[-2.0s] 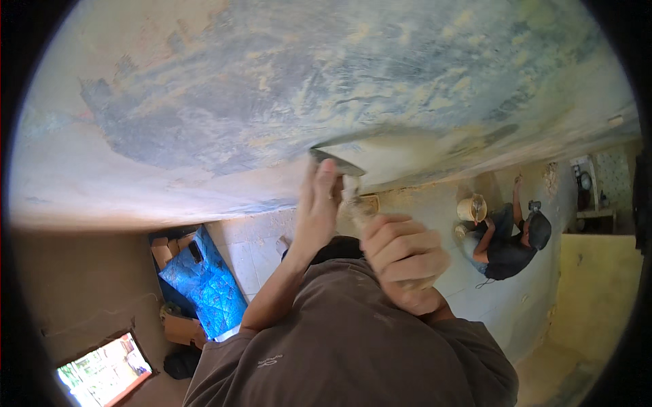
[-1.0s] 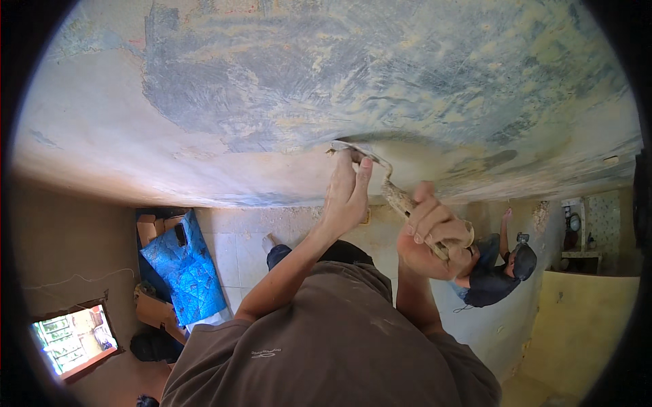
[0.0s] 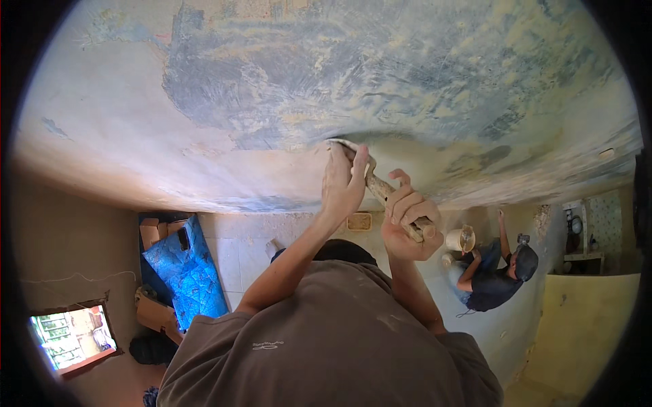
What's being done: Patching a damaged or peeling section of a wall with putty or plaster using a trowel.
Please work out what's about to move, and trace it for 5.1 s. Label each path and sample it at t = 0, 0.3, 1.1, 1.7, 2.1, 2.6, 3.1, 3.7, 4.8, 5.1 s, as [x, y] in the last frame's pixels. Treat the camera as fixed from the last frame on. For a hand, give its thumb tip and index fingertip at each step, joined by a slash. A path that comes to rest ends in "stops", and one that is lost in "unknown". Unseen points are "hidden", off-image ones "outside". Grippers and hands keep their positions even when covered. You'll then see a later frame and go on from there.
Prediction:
pointed metal trowel with wooden handle: [373, 181] [372, 182] [382, 190] [375, 198] [385, 195] [379, 195] stops
left hand: [365, 149]/[355, 156] [367, 154]/[348, 158] [385, 168]/[363, 163] [379, 162]/[362, 166] [380, 162]/[364, 168] [379, 159]/[362, 162] [376, 172]/[361, 172] stops
right hand: [434, 233]/[409, 227] [427, 211]/[412, 187] [399, 224]/[410, 211] [384, 233]/[403, 211] [391, 227]/[408, 208] [388, 226]/[405, 207] [386, 231]/[402, 210] [383, 227]/[400, 209] stops

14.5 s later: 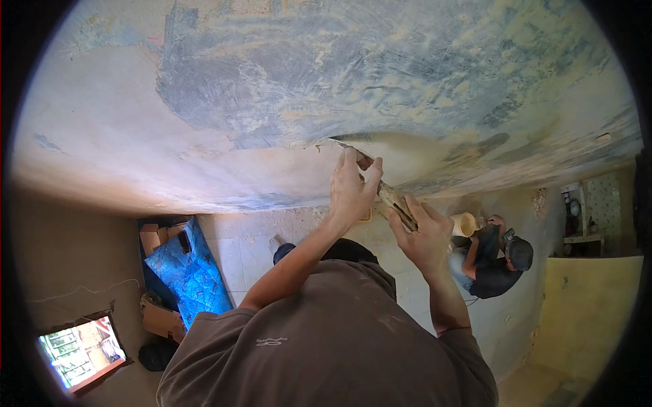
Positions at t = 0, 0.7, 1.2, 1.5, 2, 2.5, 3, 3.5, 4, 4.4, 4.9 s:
pointed metal trowel with wooden handle: [381, 187] [376, 190] [378, 183] [382, 187] [378, 182] [368, 183] [377, 182] [369, 180] [370, 182] [382, 183] [372, 182]
right hand: [390, 212]/[404, 197] [383, 212]/[397, 194] [385, 209]/[401, 190] [389, 210]/[404, 192] [390, 205]/[404, 189] [385, 203]/[396, 187] [389, 207]/[403, 187] [383, 203]/[398, 185] [382, 206]/[395, 185] [392, 204]/[408, 187] [382, 204]/[397, 185]

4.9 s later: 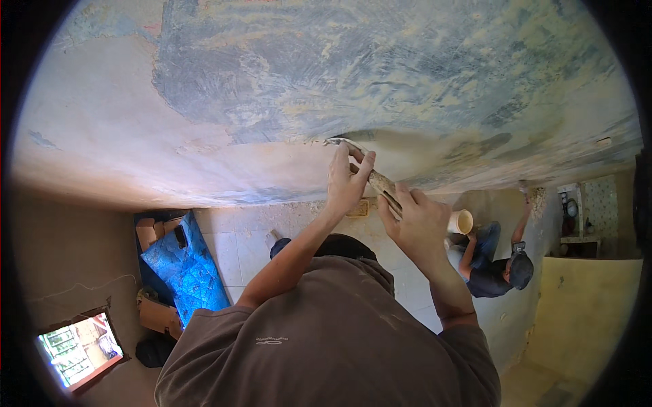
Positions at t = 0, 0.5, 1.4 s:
pointed metal trowel with wooden handle: [373, 178] [360, 180] [356, 182]
left hand: [373, 155]/[361, 161] [360, 158]/[349, 163] [353, 159]/[342, 164]
right hand: [384, 201]/[399, 182] [374, 200]/[387, 184] [368, 199]/[381, 185]

